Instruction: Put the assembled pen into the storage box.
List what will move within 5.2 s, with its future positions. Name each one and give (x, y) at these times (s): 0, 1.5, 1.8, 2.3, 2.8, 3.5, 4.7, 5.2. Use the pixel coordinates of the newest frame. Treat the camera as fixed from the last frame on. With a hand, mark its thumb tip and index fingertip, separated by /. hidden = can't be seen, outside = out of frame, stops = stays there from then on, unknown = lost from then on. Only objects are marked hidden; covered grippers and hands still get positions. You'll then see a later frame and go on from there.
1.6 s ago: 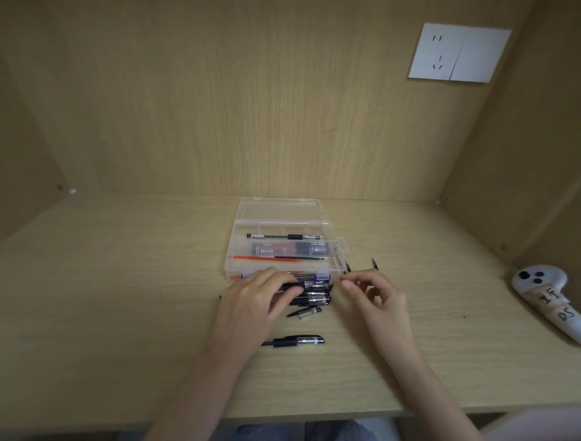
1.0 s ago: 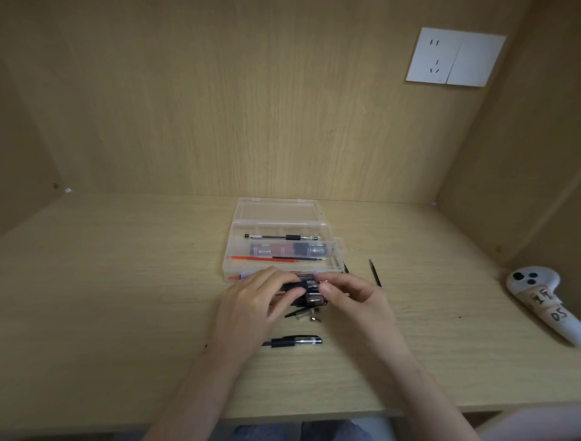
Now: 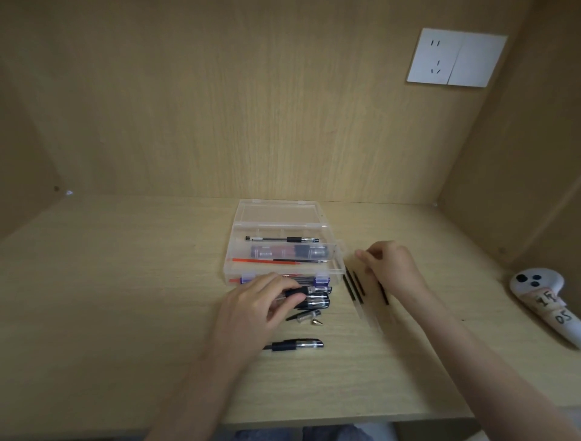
black gel pen: (283, 294) (279, 289) (268, 280) (272, 278) (273, 279) (278, 285) (279, 291) (279, 290)
small metal pen tip: (317, 322) (317, 322) (317, 322) (317, 322) (317, 322) (317, 321) (308, 287) (311, 286)
black ink refill: (298, 262) (294, 263) (311, 257) (336, 245) (337, 247) hidden hidden hidden
left hand: (304, 292)/(298, 288) (296, 286)/(294, 283) (284, 274)/(285, 266) (282, 277)/(281, 268) (286, 279)/(284, 270) (295, 286)/(292, 275) (300, 292)/(295, 284) (300, 291)/(295, 285)
right hand: (356, 250)/(361, 263) (303, 263)/(304, 262) (313, 263)/(313, 257) (358, 227)/(343, 232) (356, 231)/(343, 236) (318, 323)/(320, 316) (305, 284)/(306, 287) (315, 267)/(310, 293)

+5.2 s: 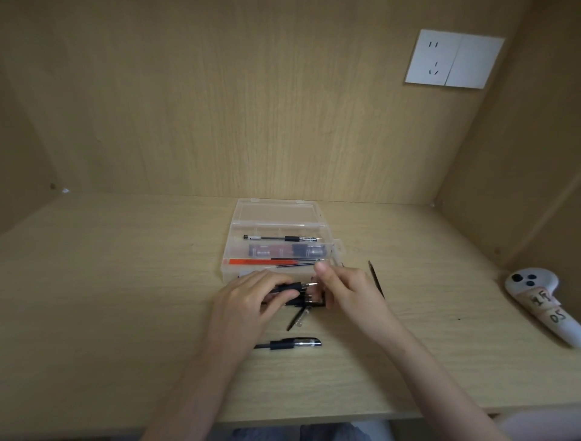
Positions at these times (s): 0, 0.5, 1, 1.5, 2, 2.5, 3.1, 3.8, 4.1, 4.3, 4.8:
black gel pen: (277, 289) (278, 290) (278, 289) (287, 286) (289, 286) (282, 281) (283, 286) (287, 287) (275, 238) (283, 230) (288, 238)
clear pen cap with black clip: (298, 317) (298, 317) (298, 317) (298, 317) (298, 317) (298, 314) (331, 277) (322, 284) (304, 232) (310, 227) (314, 239)
left hand: (298, 290)/(293, 283) (299, 290)/(294, 284) (299, 291)/(295, 285) (296, 289)/(300, 278) (296, 290)/(302, 276) (292, 286)/(296, 270) (295, 292)/(296, 278) (299, 288)/(299, 280) (275, 240)/(285, 230) (287, 231)/(295, 223) (293, 230)/(301, 228)
right hand: (313, 266)/(308, 292) (305, 286)/(305, 280) (305, 286)/(306, 285) (308, 279)/(310, 286) (309, 278)/(312, 286) (300, 314)/(297, 310) (323, 278)/(318, 276) (314, 287)/(308, 274) (315, 292)/(306, 294) (304, 306)/(296, 310) (303, 307)/(297, 312)

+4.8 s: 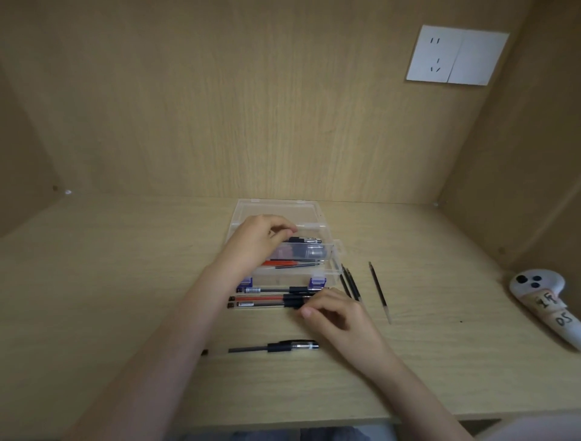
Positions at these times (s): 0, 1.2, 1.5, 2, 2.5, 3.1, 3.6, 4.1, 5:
black gel pen: (260, 348) (281, 319) (266, 313) (274, 315) (284, 317) (281, 316) (272, 311) stops
clear pen cap with black clip: (304, 344) (315, 315) (319, 308) hidden hidden (299, 327) stops
small metal pen tip: hidden hidden (298, 309) (303, 315) (308, 317) (310, 313) (321, 299) (309, 312) (309, 312)
black ink refill: hidden hidden hidden hidden hidden hidden (304, 305) (310, 306) (387, 270)
left hand: (292, 231)/(300, 229) (309, 314)/(311, 305) (303, 311)/(296, 299) (299, 323)/(293, 311) (307, 321)/(301, 316) (303, 315)/(300, 309) (295, 310)/(294, 303) (296, 312)/(297, 301) (292, 311)/(295, 297)
right hand: (301, 309)/(295, 314) (304, 325)/(306, 312) (310, 316)/(313, 306) (305, 317)/(301, 304) (307, 316)/(305, 315) (307, 319)/(304, 307) (317, 305)/(317, 297) (309, 315)/(305, 296) (376, 226)/(380, 222)

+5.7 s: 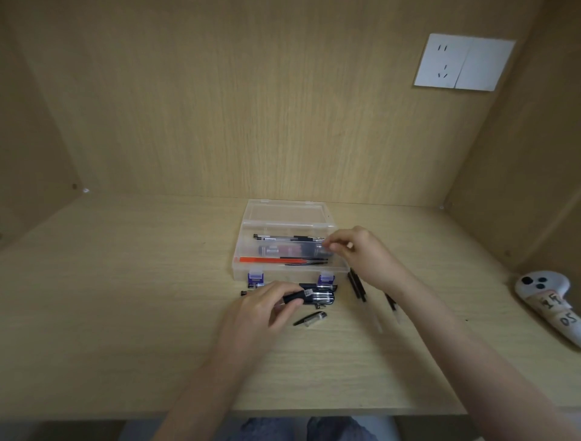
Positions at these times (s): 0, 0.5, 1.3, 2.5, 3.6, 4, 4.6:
black gel pen: (285, 298) (284, 298) (276, 292) (275, 291) (277, 297) stops
small metal pen tip: (320, 306) (320, 306) (320, 306) (320, 306) (319, 305) (319, 305) (323, 288)
black ink refill: (305, 264) (303, 264) (325, 250) (331, 266) hidden hidden hidden
left hand: (301, 302)/(304, 291) (301, 302)/(302, 290) (292, 293)/(293, 284) (291, 293)/(294, 281) (297, 296)/(300, 284) (295, 299)/(300, 284) (295, 301)/(301, 286)
right hand: (331, 244)/(322, 244) (325, 254)/(317, 253) (344, 239)/(341, 236) (366, 242)/(358, 247) (312, 326)/(305, 313) (321, 302)/(315, 297) (326, 290)/(325, 286)

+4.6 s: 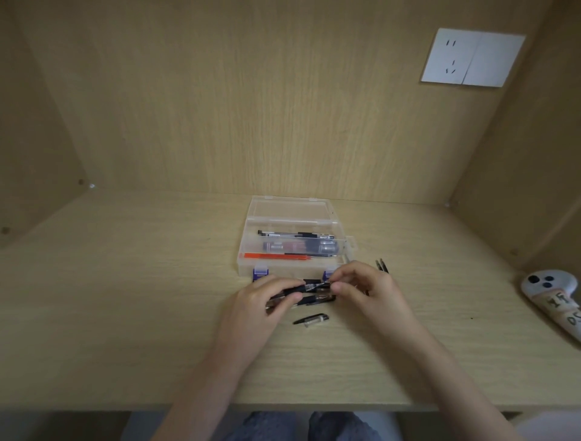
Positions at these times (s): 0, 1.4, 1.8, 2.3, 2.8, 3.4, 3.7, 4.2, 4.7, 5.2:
black gel pen: (281, 294) (283, 296) (284, 295) (290, 288) (293, 290) (282, 274) (283, 229) (302, 235) (295, 247) (295, 247)
clear pen cap with black clip: (312, 320) (312, 320) (312, 320) (335, 285) (324, 286) (318, 265) (317, 224) (325, 237) hidden hidden
small metal pen tip: (328, 285) (314, 289) (319, 286) (320, 283) hidden hidden hidden hidden hidden hidden
left hand: (300, 297)/(306, 282) (304, 298)/(309, 285) (307, 295)/(308, 281) (301, 293)/(303, 279) (302, 295)/(306, 282) (290, 278)/(296, 264) (290, 230)/(300, 221) (302, 231)/(312, 229) (328, 305)/(328, 280) (331, 308)/(325, 295)
right hand: (331, 287)/(330, 283) (314, 286)/(313, 289) (316, 292)/(316, 295) (344, 280)/(335, 281) (329, 285)/(322, 279) (336, 284)/(334, 271) (316, 303)/(309, 292) (319, 302)/(313, 293) (319, 303)/(317, 292) (316, 310)/(315, 301)

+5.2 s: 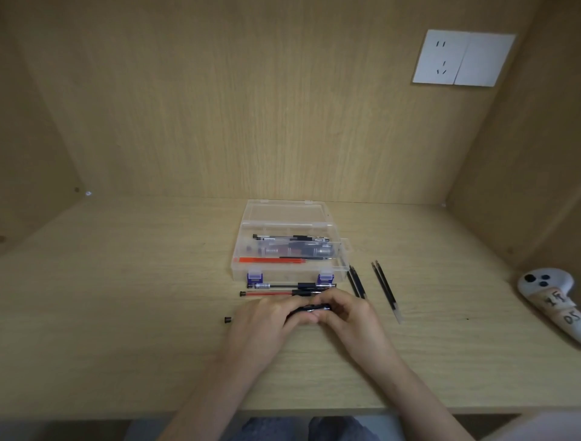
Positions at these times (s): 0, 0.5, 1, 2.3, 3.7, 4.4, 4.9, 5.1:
black gel pen: (290, 311) (275, 301) (289, 309) (279, 301) (283, 304) (281, 302) (276, 296) (276, 295)
small metal pen tip: hidden (304, 292) (311, 309) (314, 303) stops
red ink refill: (271, 261) (271, 261) (271, 261) (271, 261) (271, 261) (265, 260) (288, 254) (315, 262)
left hand: (323, 312)/(318, 298) (310, 308)/(298, 283) (311, 311)/(306, 306) (298, 297)/(298, 290) (306, 304)/(307, 296) (302, 300)/(303, 297) (294, 294)/(296, 290) (290, 292)/(295, 289)
right hand: (310, 313)/(308, 305) (312, 314)/(310, 303) (310, 310)/(311, 307) (312, 307)/(310, 296) (338, 247)/(331, 246) (297, 255)/(294, 257) (333, 235)/(328, 228) (360, 233)/(351, 236)

